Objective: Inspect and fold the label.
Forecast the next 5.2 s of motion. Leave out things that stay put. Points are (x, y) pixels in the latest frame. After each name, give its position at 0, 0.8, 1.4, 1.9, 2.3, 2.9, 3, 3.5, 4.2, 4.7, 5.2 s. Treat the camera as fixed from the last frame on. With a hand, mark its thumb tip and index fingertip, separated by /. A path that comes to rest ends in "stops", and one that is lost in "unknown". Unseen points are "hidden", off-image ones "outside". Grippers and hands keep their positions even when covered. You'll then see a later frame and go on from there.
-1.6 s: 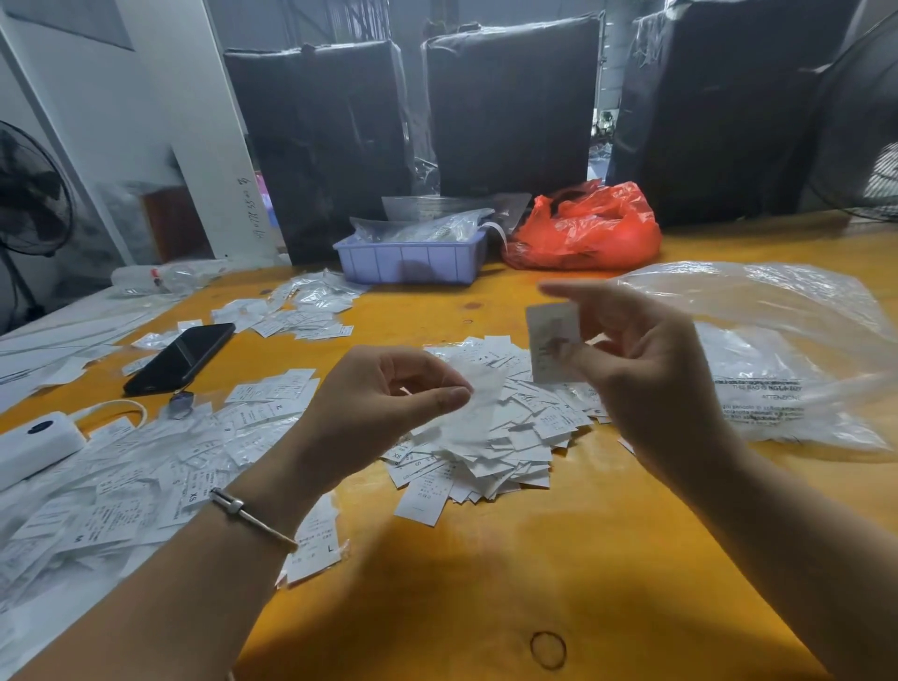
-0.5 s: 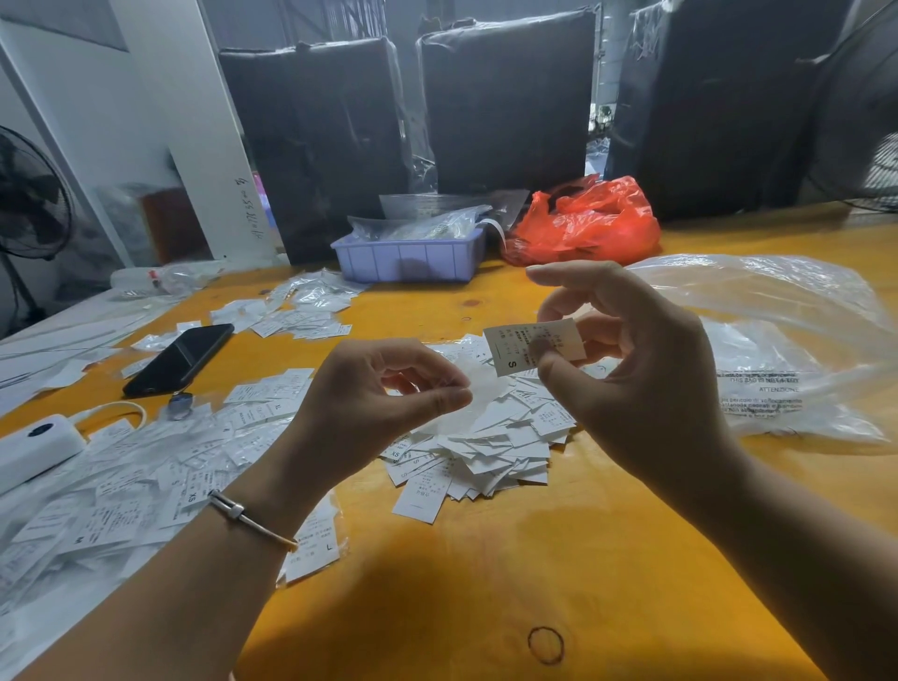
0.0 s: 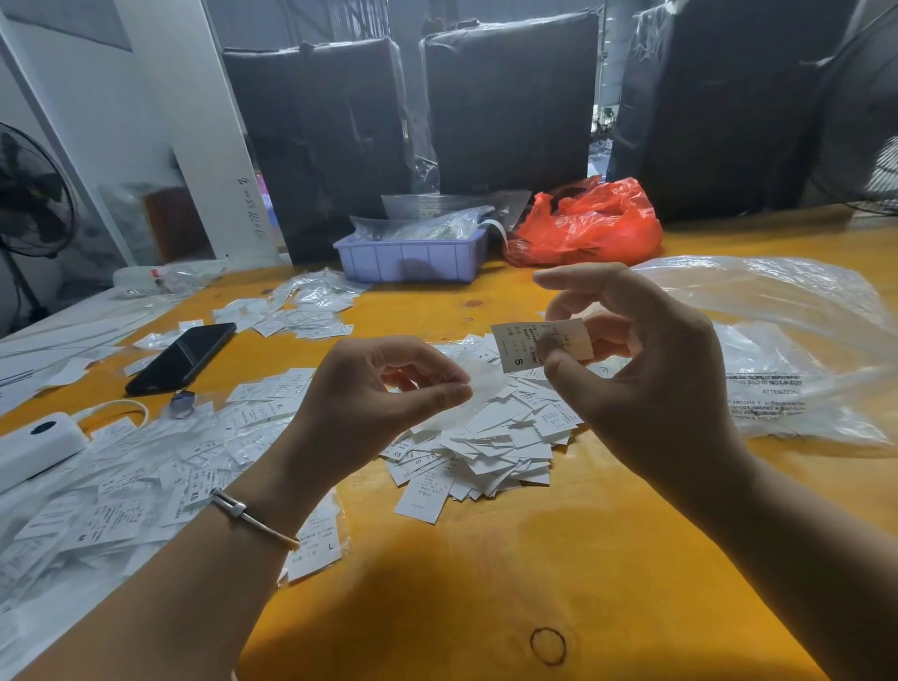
white paper size label: (540, 344) (513, 380) (483, 396) (457, 448) (388, 429) hidden hidden hidden hidden hidden hidden
small clear plastic pouch: (470, 396) (460, 413) (460, 425) (457, 442) (392, 427) hidden hidden hidden hidden hidden hidden
left hand: (469, 392)/(467, 376) (472, 390)/(474, 384) (478, 399)/(480, 399) (476, 419)/(479, 401) (402, 394)/(414, 394) (326, 412)/(346, 421) (339, 404)/(356, 410) (398, 403)/(411, 409) (415, 408)/(421, 412) stops
right hand: (536, 341)/(537, 270) (514, 366)/(498, 314) (507, 378)/(498, 363) (479, 417)/(474, 399) (612, 356)/(597, 369) (648, 368)/(640, 346) (658, 364)/(641, 342) (658, 344)/(644, 352) (626, 353)/(638, 356) (673, 361)/(655, 362) (655, 334)/(647, 345)

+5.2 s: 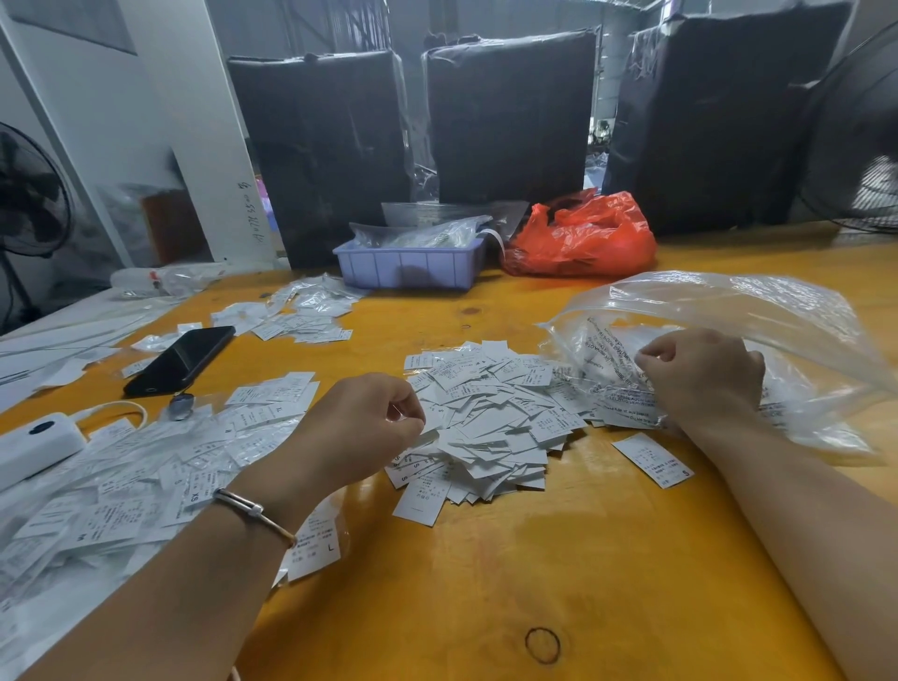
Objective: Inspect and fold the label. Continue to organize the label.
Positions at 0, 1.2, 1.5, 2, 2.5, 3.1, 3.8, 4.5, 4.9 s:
small clear plastic pouch: hidden (470, 430) (455, 417) (449, 419) (465, 418) (448, 411) (449, 412) (469, 415) (471, 406)
small clear plastic pouch: hidden (583, 413) (568, 443) (544, 496) (544, 472) (544, 446) hidden hidden hidden
left hand: (419, 415)/(423, 421) (458, 412)/(460, 407) (464, 396)/(449, 410) (467, 401)/(434, 421) (459, 438)/(451, 424) (441, 425)/(436, 418) (444, 427)/(440, 420) (462, 409)/(458, 417) (467, 398)/(467, 380)
right hand: (648, 344)/(640, 354) (561, 364)/(546, 364) (678, 341)/(672, 318) (569, 340)/(570, 347) (515, 455)/(486, 408) (530, 441)/(524, 429) (636, 341)/(657, 326) (486, 423)/(478, 427) (485, 424)/(482, 438)

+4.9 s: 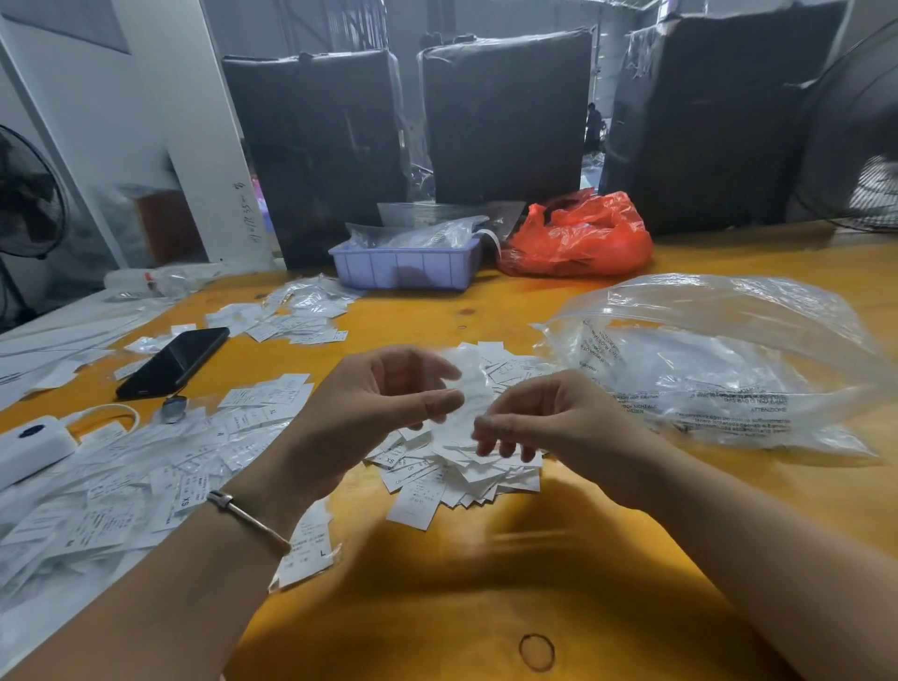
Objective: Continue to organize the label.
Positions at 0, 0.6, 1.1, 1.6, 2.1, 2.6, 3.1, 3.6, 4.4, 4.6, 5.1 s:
small clear plastic pouch: (464, 409) (453, 397) (461, 404) (461, 407) (462, 410) (468, 416) (468, 418) (471, 435) (474, 444) stops
white paper size label: hidden (553, 428) (540, 435) (519, 455) (522, 463) (546, 384) (541, 355) (519, 384) (512, 393) (508, 399) (511, 420)
left hand: (460, 401)/(461, 382) (445, 412)/(451, 401) (455, 414)/(452, 415) (455, 418)/(453, 419) (458, 420)/(453, 421) (462, 424)/(459, 419) (473, 421)/(454, 407) (481, 432)/(459, 414) (484, 436)/(463, 418) (484, 441)/(471, 419) (479, 434)/(472, 435)
right hand: (478, 427)/(476, 441) (534, 447)/(529, 420) (535, 430)/(543, 424) (524, 410)/(533, 413) (524, 481)/(526, 441) (533, 419)/(529, 403) (520, 375)/(540, 355) (505, 388)/(513, 373) (518, 400)/(508, 386) (507, 404)/(501, 392) (519, 416)/(503, 406)

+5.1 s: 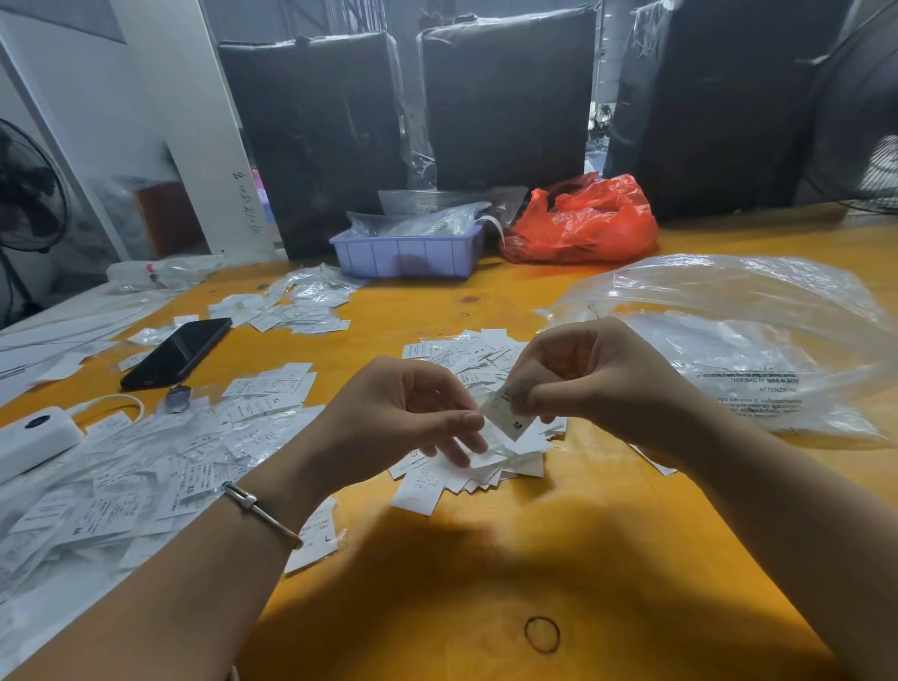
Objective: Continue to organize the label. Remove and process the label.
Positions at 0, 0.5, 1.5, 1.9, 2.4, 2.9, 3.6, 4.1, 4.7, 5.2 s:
small clear plastic pouch: (480, 435) (479, 419) (483, 436) (480, 442) (478, 439) (470, 436) (458, 437) (442, 428) hidden hidden
white paper size label: (515, 404) (508, 403) (514, 362) (514, 407) (493, 394) (478, 421) (458, 439) (441, 430) hidden hidden
left hand: (483, 419)/(476, 420) (476, 396)/(461, 391) (484, 424)/(484, 410) (486, 427)/(483, 417) (480, 412)/(479, 415) (480, 419)/(482, 414) (479, 405)/(484, 382) (461, 396)/(460, 407) (359, 390)/(352, 408) (451, 409)/(448, 379)
right hand: (523, 401)/(507, 391) (481, 396)/(487, 403) (513, 366)/(510, 344) (521, 397)/(512, 398) (515, 377)/(502, 370) (496, 397)/(483, 385) (486, 411)/(478, 365) (501, 394)/(485, 363) (570, 369)/(549, 363) (631, 349)/(636, 321)

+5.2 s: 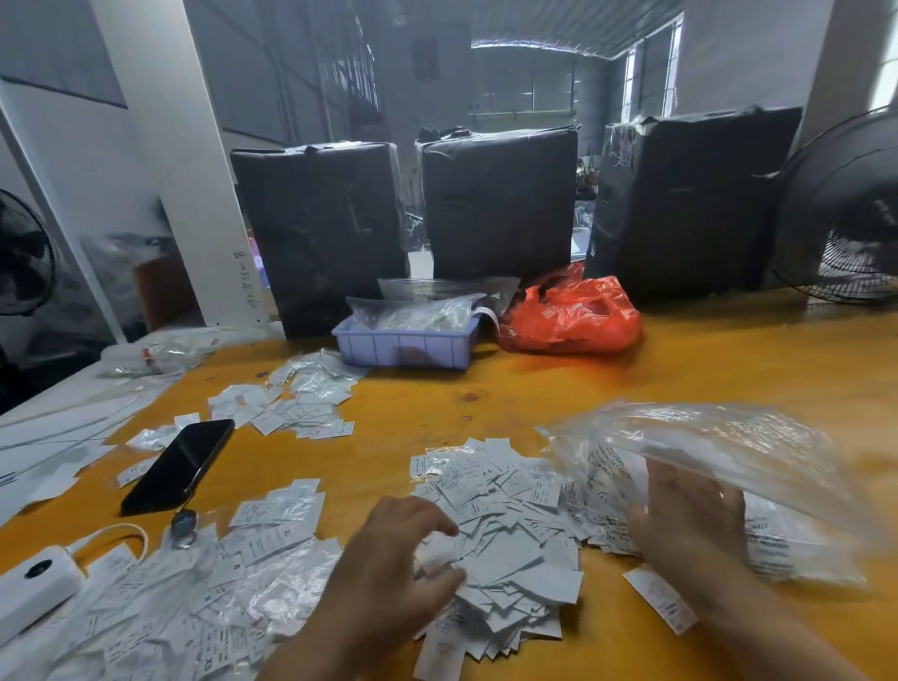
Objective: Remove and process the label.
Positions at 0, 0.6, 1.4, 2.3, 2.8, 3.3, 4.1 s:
small clear plastic pouch: hidden hidden hidden hidden (472, 519) (480, 543) (466, 524)
left hand: (470, 565)/(466, 528) (534, 606)/(551, 571) (519, 573)/(533, 569) (458, 576)/(483, 568) (452, 516)/(453, 496) (465, 526)/(475, 533) (455, 493)/(459, 494)
right hand: (634, 486)/(636, 453) (669, 487)/(641, 458) (572, 505)/(563, 477) (585, 507)/(566, 470) (501, 524)/(516, 476) (559, 515)/(532, 484) (503, 560)/(492, 548)

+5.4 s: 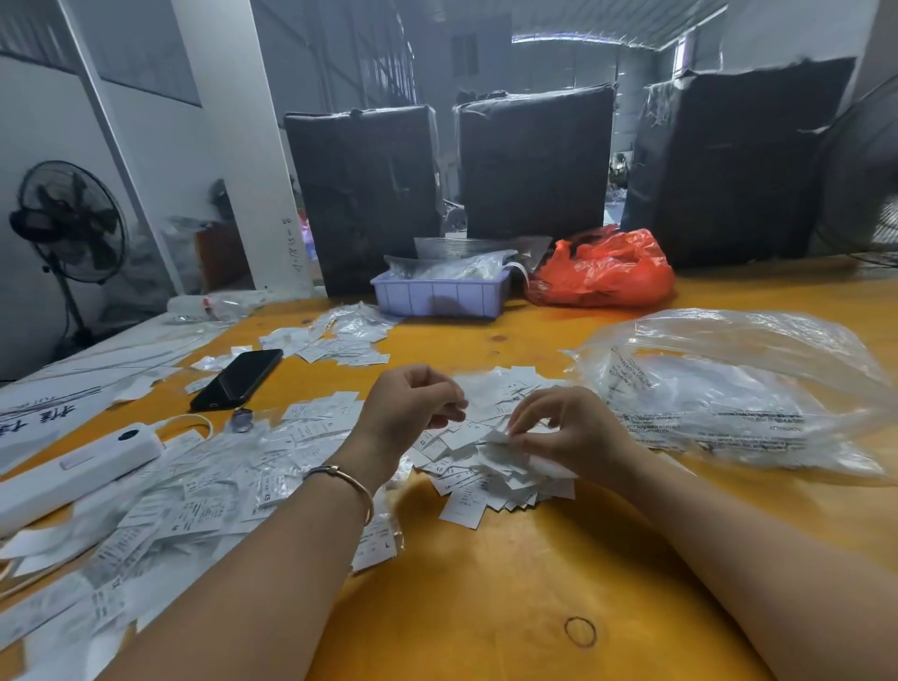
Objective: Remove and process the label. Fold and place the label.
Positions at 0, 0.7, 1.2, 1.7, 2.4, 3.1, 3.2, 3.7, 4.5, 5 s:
small clear plastic pouch: (473, 402) (484, 420) (483, 420) (489, 434) (502, 444) (504, 449) (504, 448) (507, 444) (510, 453) (516, 455)
white paper size label: (505, 441) (546, 404) (539, 422) (531, 400) (510, 383) (509, 387) (510, 390) (507, 391) (542, 343) (513, 385)
left hand: (456, 394)/(458, 395) (468, 408)/(470, 403) (483, 420)/(475, 411) (478, 431)/(484, 423) (503, 443)/(496, 445) (506, 449)/(492, 450) (506, 449)/(494, 449) (505, 442)/(506, 437) (504, 441)/(504, 438) (509, 450)/(510, 441)
right hand: (505, 441)/(510, 438) (548, 397)/(542, 389) (555, 417)/(509, 381) (533, 413)/(531, 357) (530, 371)/(522, 368) (535, 376)/(525, 370) (532, 377)/(525, 373) (506, 405)/(502, 388) (551, 352)/(569, 300) (530, 374)/(538, 372)

